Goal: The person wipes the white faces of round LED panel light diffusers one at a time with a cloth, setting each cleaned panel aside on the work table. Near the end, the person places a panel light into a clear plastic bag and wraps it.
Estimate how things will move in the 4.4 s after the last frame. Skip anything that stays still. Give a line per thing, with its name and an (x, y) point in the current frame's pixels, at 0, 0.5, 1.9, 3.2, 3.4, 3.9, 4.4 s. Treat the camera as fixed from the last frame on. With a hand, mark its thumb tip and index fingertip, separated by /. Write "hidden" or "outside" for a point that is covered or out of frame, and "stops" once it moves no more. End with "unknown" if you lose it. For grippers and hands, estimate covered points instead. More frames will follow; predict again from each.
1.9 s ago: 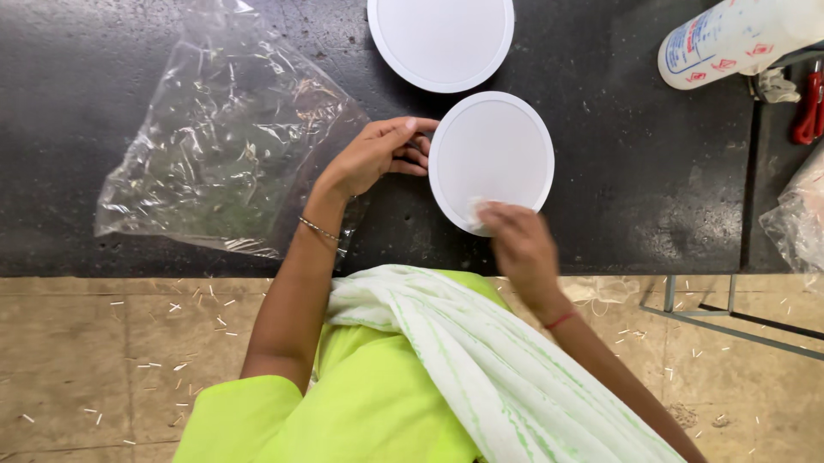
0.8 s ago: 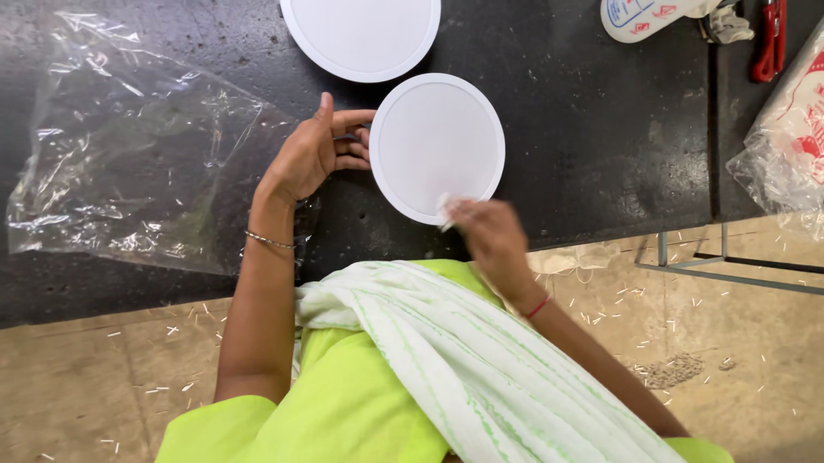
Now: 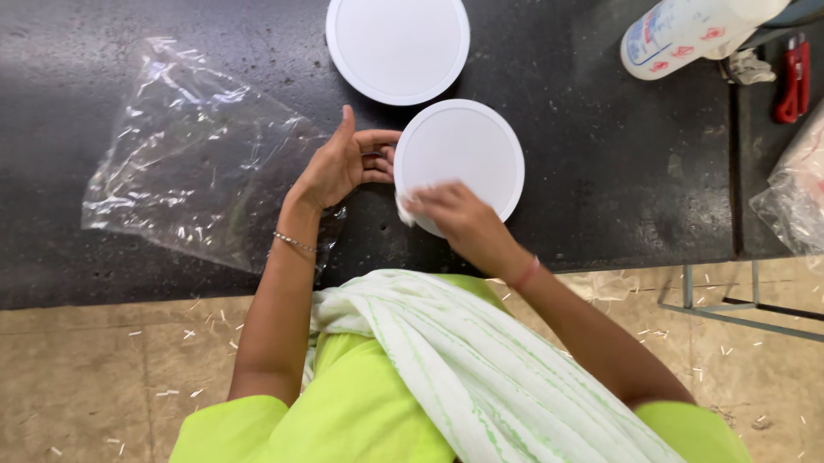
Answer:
small white cloth: (407, 210) (503, 129) (495, 123) (537, 144) (521, 127) (473, 117) (512, 178)
round white LED panel light: (460, 167) (458, 169) (450, 170) (453, 176) (453, 176) (453, 176) (457, 206)
left hand: (344, 108)/(404, 139) (381, 139)/(401, 135) (372, 147)/(389, 138) (309, 97)/(296, 74) (309, 90)/(299, 67) (376, 120)/(386, 133) (422, 172)/(421, 156)
right hand: (441, 211)/(416, 198) (519, 134)/(500, 120) (510, 128)/(492, 112) (553, 147)/(536, 131) (536, 130)/(517, 115) (497, 122)/(473, 112) (522, 182)/(508, 167)

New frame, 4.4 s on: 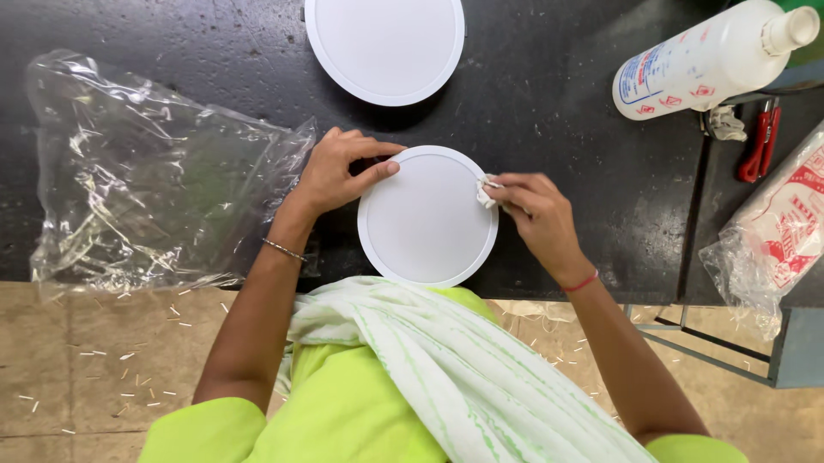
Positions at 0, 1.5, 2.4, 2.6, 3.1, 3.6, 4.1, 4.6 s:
small white cloth: (488, 192) (491, 183) (503, 127) (473, 45) outside outside outside (322, 15)
round white LED panel light: (385, 32) (385, 32) (385, 32) (385, 32) (380, 20) stops
left hand: (397, 170)/(398, 152) (395, 151)/(400, 151) (278, 57)/(270, 30) (309, 50)/(301, 20) (346, 70)/(323, 28) (349, 63)/(327, 22) (352, 59)/(328, 16) (339, 49)/(327, 7)
right hand: (498, 197)/(485, 181) (511, 196)/(495, 184) (514, 125)/(504, 109) (484, 50)/(477, 28) outside outside outside (351, 21)/(323, 10)

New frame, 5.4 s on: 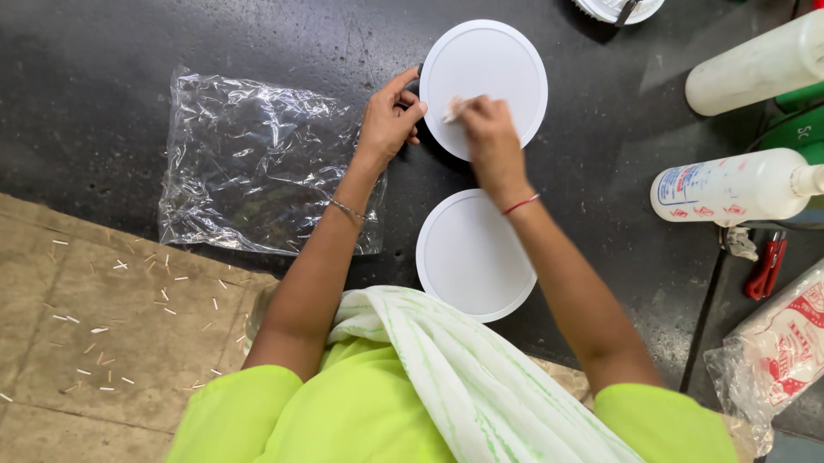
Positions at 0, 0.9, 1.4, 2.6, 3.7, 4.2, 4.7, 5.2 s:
small white cloth: (453, 109) (538, 114) (527, 115) (450, 41) (393, 189) (408, 252) (515, 234) (428, 123)
round white LED panel light: (476, 255) (476, 255) (476, 255) (476, 255) (476, 255) (516, 264) (586, 280) (586, 280)
round white LED panel light: (483, 90) (481, 92) (479, 87) (483, 88) (508, 110) (512, 111) (558, 156) (560, 161)
left hand: (424, 106)/(420, 68) (420, 109)/(415, 70) (418, 103)/(414, 64) (422, 98)/(417, 65) (412, 94)/(420, 84) (455, 111)/(444, 70) (478, 157)/(490, 134) (410, 105)/(417, 91)
right hand: (480, 113)/(468, 100) (542, 125)/(535, 110) (536, 116)/(528, 108) (462, 51)/(450, 41) (414, 206)/(398, 187) (426, 266)/(411, 256) (528, 240)/(512, 227) (444, 117)/(443, 98)

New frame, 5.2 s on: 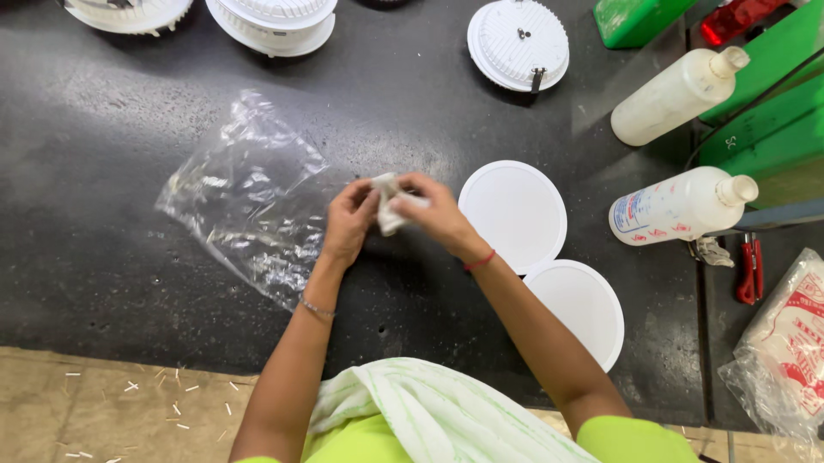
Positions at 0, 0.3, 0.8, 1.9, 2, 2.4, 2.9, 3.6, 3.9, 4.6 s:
small white cloth: (391, 203) (342, 193) (352, 192) (268, 186) (276, 188) (313, 215) (399, 196) (351, 238) (370, 187) (334, 184)
round white LED panel light: (520, 42) (520, 42) (519, 44) (358, 200) (354, 212) (343, 237) (343, 237) (355, 243) stops
left hand: (373, 191)/(378, 178) (314, 196)/(315, 191) (323, 193)/(326, 187) (231, 188)/(241, 181) (236, 188)/(246, 179) (280, 199)/(284, 189) (278, 201)/(293, 188) (313, 231)/(320, 215) stops
right hand: (402, 197)/(399, 180) (493, 98)/(502, 73) (528, 108)/(527, 77) (425, 167)/(414, 175) (420, 190)/(415, 197) (347, 207)/(338, 185) (403, 200)/(397, 180) (367, 244)/(356, 229) (374, 201)/(361, 188) (351, 205)/(329, 190)

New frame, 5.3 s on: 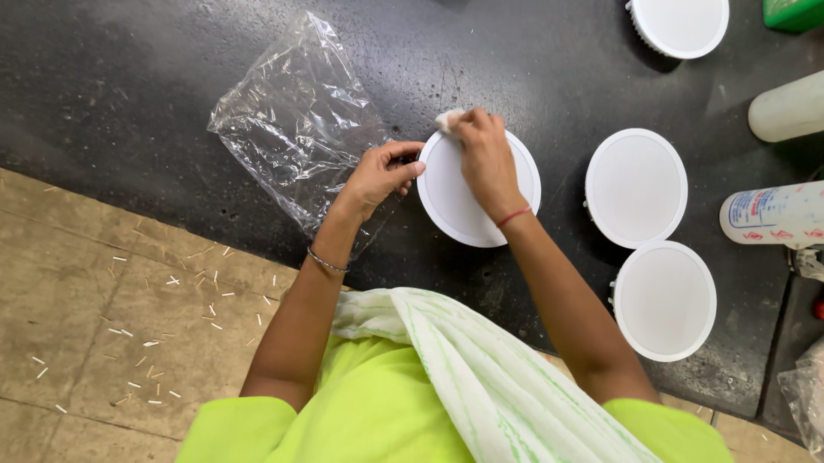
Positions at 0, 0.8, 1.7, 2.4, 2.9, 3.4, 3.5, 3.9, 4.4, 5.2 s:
small white cloth: (448, 121) (417, 216) (533, 188) (496, 197) (518, 132) (456, 261) (452, 268) (471, 267) (617, 109) (667, 54)
round white LED panel light: (478, 183) (477, 186) (477, 185) (478, 187) (486, 192) (481, 191) (482, 191) (525, 184) (518, 183) (518, 183)
round white LED panel light: (678, 15) (678, 15) (678, 15) (678, 15) (678, 15) (678, 15) (678, 15) (678, 15) (678, 15) outside
left hand: (423, 167)/(426, 151) (410, 148)/(428, 150) (421, 167)/(428, 145) (410, 145)/(428, 147) (429, 181)/(433, 153) (421, 175)/(427, 150) (418, 174)/(423, 150) (426, 181)/(430, 144) (398, 158)/(399, 143) (393, 162)/(396, 150)
right hand: (455, 152)/(438, 128) (454, 227)/(426, 213) (542, 202)/(529, 185) (507, 214)/(493, 195) (530, 151)/(517, 136) (476, 278)/(462, 262) (470, 285)/(457, 270) (481, 282)/(469, 266) (626, 123)/(638, 99) (672, 18)/(679, 21)

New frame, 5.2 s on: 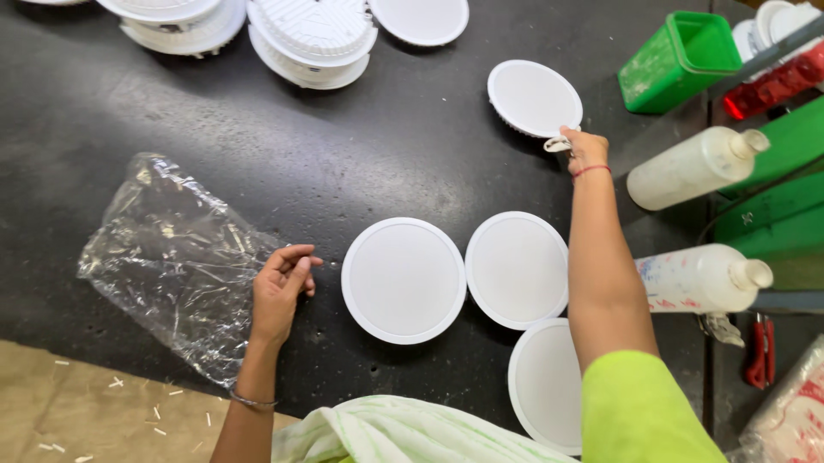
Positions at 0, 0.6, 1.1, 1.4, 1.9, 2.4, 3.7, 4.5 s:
small white cloth: (559, 143) (459, 165) (370, 149) (321, 183) (301, 182) (311, 145) (246, 186) (364, 191)
round white LED panel light: (534, 99) (385, 159) (315, 203) stops
left hand: (306, 260)/(310, 248) (259, 210)/(253, 195) (242, 209)/(240, 197) (267, 232)/(265, 205) (276, 242)/(261, 198) (272, 243)/(262, 198) (196, 214)/(260, 199) (261, 229)/(259, 200)
right hand: (555, 114)/(562, 116) (447, 144)/(447, 145) (374, 147)/(371, 132) (336, 196)/(313, 179) (322, 196)/(292, 179) (322, 161)/(303, 147) (273, 200)/(248, 187) (373, 200)/(365, 191)

